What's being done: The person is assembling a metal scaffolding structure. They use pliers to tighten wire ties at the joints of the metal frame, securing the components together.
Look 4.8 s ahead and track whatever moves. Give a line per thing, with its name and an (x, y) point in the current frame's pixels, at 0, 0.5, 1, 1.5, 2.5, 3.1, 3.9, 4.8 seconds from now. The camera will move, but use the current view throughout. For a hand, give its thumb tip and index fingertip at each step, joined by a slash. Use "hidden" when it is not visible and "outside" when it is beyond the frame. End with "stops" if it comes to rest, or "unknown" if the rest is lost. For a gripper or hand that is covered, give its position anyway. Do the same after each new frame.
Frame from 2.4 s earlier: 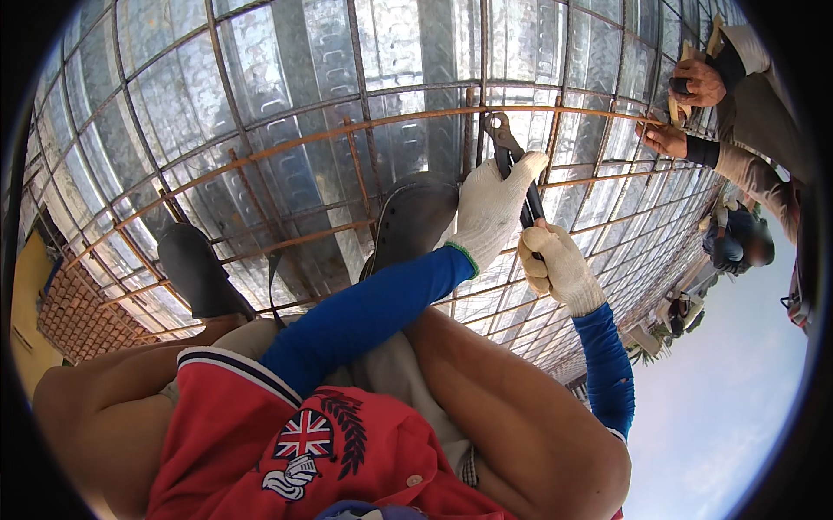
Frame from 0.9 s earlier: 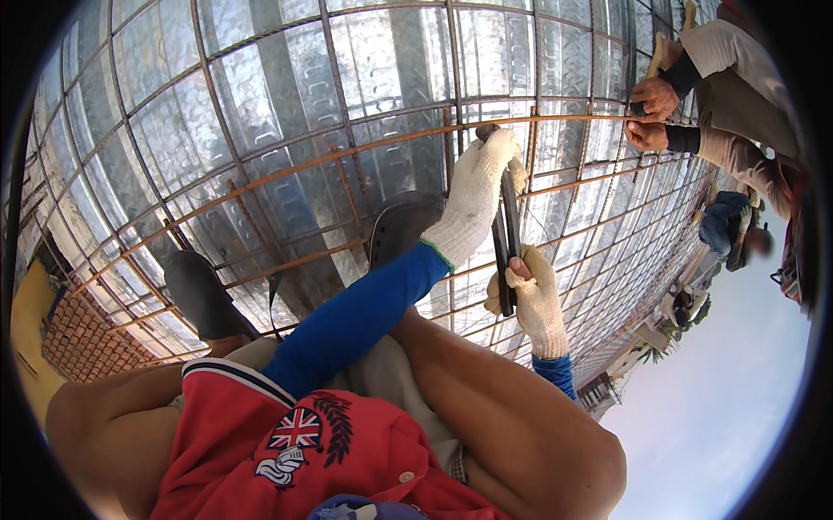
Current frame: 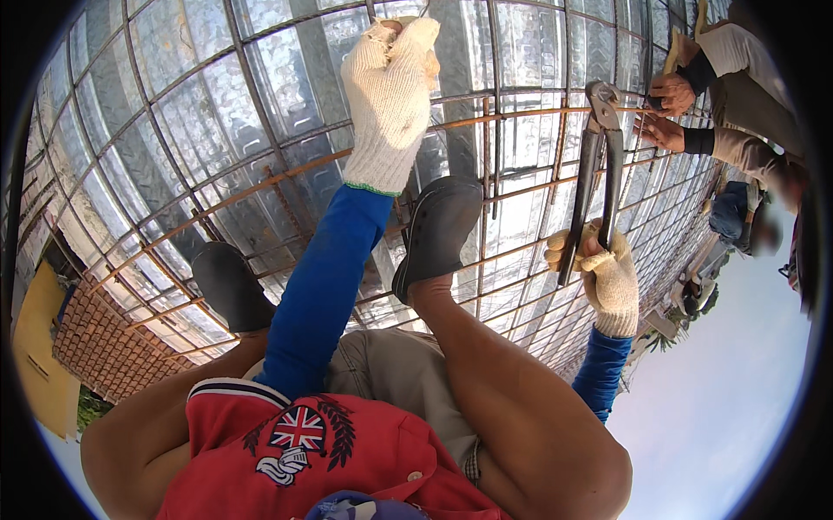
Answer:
black-handled pliers: (596, 172) (535, 154) stops
thin tie wire: (424, 10) (481, 46) (571, 127) (584, 170) (549, 242) (514, 261) (504, 249) (452, 236)
left hand: (438, 32)/(434, 39) outside/(436, 10) outside/(558, 21) (526, 89)/(545, 111) (527, 205)/(527, 218) (511, 206)/(511, 220) (463, 255)/(446, 258) (406, 171)/(391, 183)
right hand: (585, 237)/(577, 233) (537, 190)/(560, 187) (556, 169)/(611, 116) (609, 236)/(600, 211) (543, 268)/(555, 248) (503, 288)/(513, 271) (507, 294)/(513, 282) (472, 269)/(475, 252)

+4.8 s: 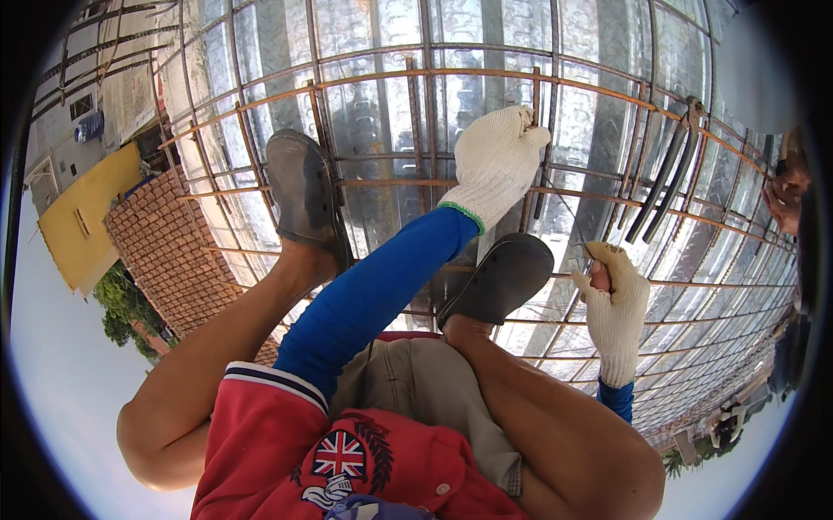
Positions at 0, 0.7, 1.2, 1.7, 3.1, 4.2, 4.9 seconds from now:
thin tie wire: (573, 221) (582, 240) (577, 175) (573, 190) (587, 158) (472, 238) (458, 243)
left hand: (545, 132)/(524, 143) (530, 148)/(516, 132) (427, 119)/(407, 112) (432, 124)/(414, 129) (408, 120)/(407, 128) (431, 234)/(427, 219) (420, 238)/(404, 228)
right hand: (582, 268)/(591, 248) (587, 258)/(592, 235) (596, 226)/(598, 205) (582, 234)/(587, 215) (604, 216)/(607, 198) (501, 262)/(493, 246) (499, 273)/(501, 256)

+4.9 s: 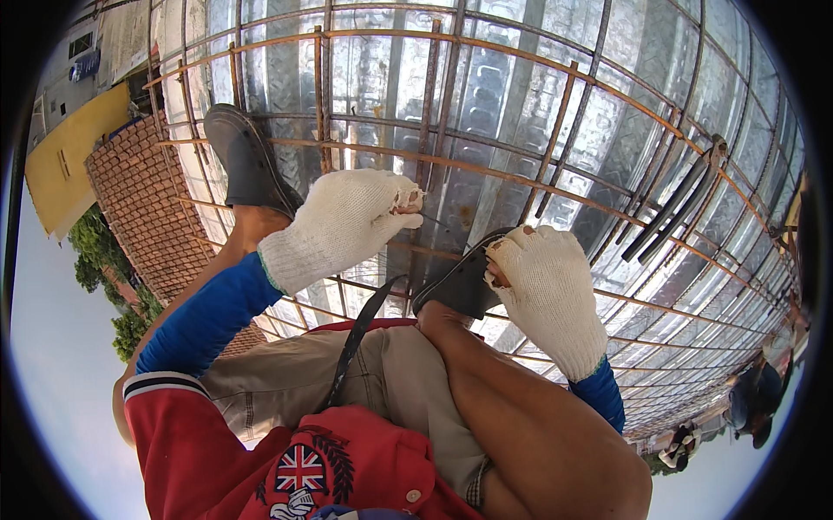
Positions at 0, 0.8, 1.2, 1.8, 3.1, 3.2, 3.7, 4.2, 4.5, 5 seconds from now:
thin tie wire: (452, 231) (502, 255) (544, 244) (550, 201) (537, 173) (539, 175) (550, 188) (551, 199) (548, 207) (548, 212)
left hand: (411, 219)/(396, 206) (472, 256)/(465, 239) (502, 218)/(492, 198) (511, 163)/(502, 145) (537, 158)/(528, 135) (544, 162)/(534, 142) (540, 158)/(534, 154) (539, 198)/(535, 180) (555, 208)/(553, 184) (534, 204)/(556, 186)
right hand: (490, 271)/(495, 253) (520, 285)/(524, 265) (552, 288)/(563, 267) (560, 230)/(557, 213) (541, 204)/(529, 188) (545, 204)/(533, 189) (548, 210)/(550, 202) (546, 219)/(551, 213) (536, 218)/(543, 214) (542, 230)/(543, 226)

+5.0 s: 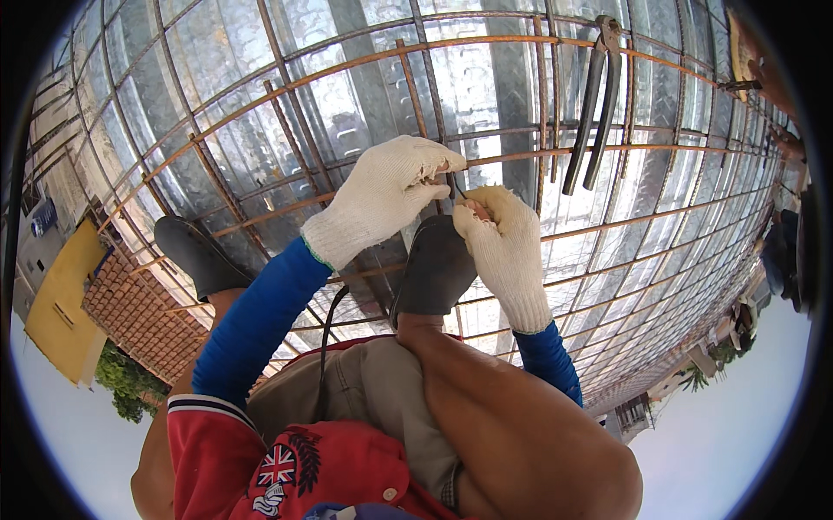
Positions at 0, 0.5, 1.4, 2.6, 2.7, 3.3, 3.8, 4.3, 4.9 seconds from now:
thin tie wire: (458, 188) (467, 180) (455, 167) (458, 148) (458, 148) (445, 169) (438, 202) (479, 204) (476, 174)
left hand: (440, 189)/(455, 160) (457, 186)/(460, 166) (445, 174)/(442, 159) (454, 135)/(447, 129) (457, 130)/(448, 126) (424, 163)/(429, 157) (437, 211)/(437, 192) (423, 189)/(434, 162) (440, 170)/(435, 159)
right hand: (459, 209)/(463, 203) (496, 178)/(494, 158) (465, 180)/(470, 168) (460, 188)/(456, 166) (461, 185)/(458, 165) (456, 185)/(455, 175) (444, 197)/(455, 178) (451, 189)/(454, 174) (472, 183)/(472, 173)

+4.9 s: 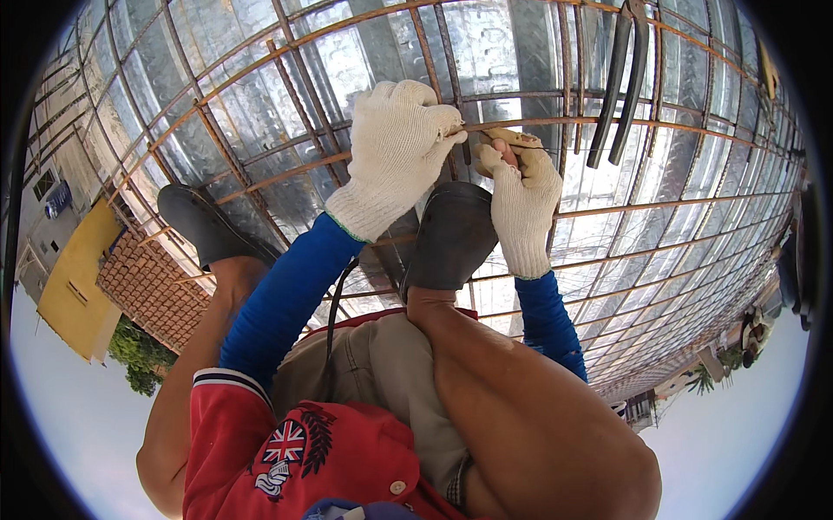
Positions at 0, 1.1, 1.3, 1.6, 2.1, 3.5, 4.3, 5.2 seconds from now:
thin tie wire: (495, 140) (493, 156) (490, 155) (493, 156) (493, 150) (459, 126) (454, 102) hidden
left hand: (456, 134)/(450, 123) (457, 148)/(455, 133) (461, 140)/(455, 125) (463, 136)/(454, 124) (461, 130)/(452, 122) (458, 134)/(441, 128) (455, 115)/(434, 108) (549, 295)/(576, 267)
right hand: (490, 150)/(491, 140) (489, 162)/(491, 149) (485, 161)/(486, 148) (494, 155)/(495, 147) (501, 153)/(494, 148) (477, 145)/(476, 123) (464, 152)/(467, 135) (611, 145)/(644, 136)

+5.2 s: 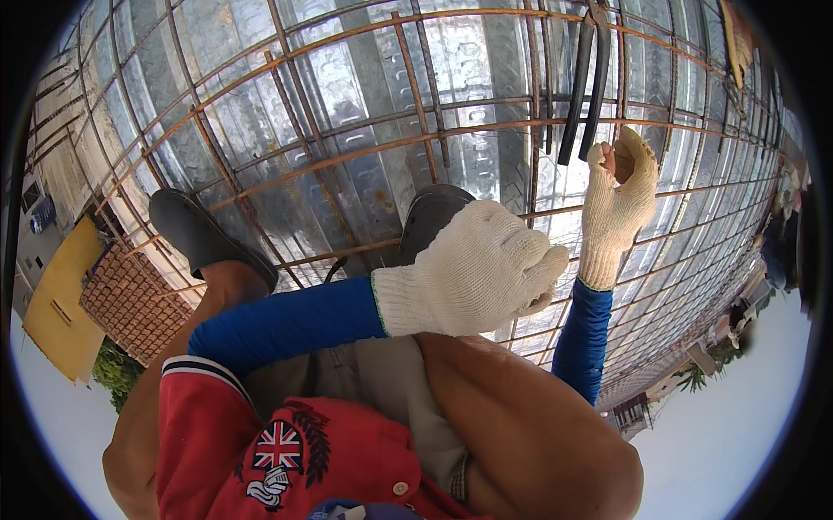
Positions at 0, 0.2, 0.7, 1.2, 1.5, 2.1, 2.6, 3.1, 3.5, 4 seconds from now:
black-handled pliers: (591, 75) (602, 80) (662, 118) (498, 210) (490, 202) (475, 176) (456, 171) (458, 152) (428, 167) (476, 158)
left hand: (533, 286)/(557, 256) (519, 280)/(512, 268) (569, 250)/(561, 215) (544, 233)/(551, 247) (546, 217)/(556, 234) (542, 194)/(557, 207) (524, 190)/(542, 192) (508, 175)/(540, 177) (497, 199)/(505, 201) (518, 161)/(524, 166)
right hand: (584, 145)/(615, 135) (585, 116)/(614, 115) (638, 194)/(663, 177) (561, 262)/(579, 247) (567, 242)/(576, 224) (544, 210)/(547, 170) (539, 238)/(536, 179) (578, 213)/(555, 149) (555, 231)/(545, 174) (559, 194)/(543, 138)

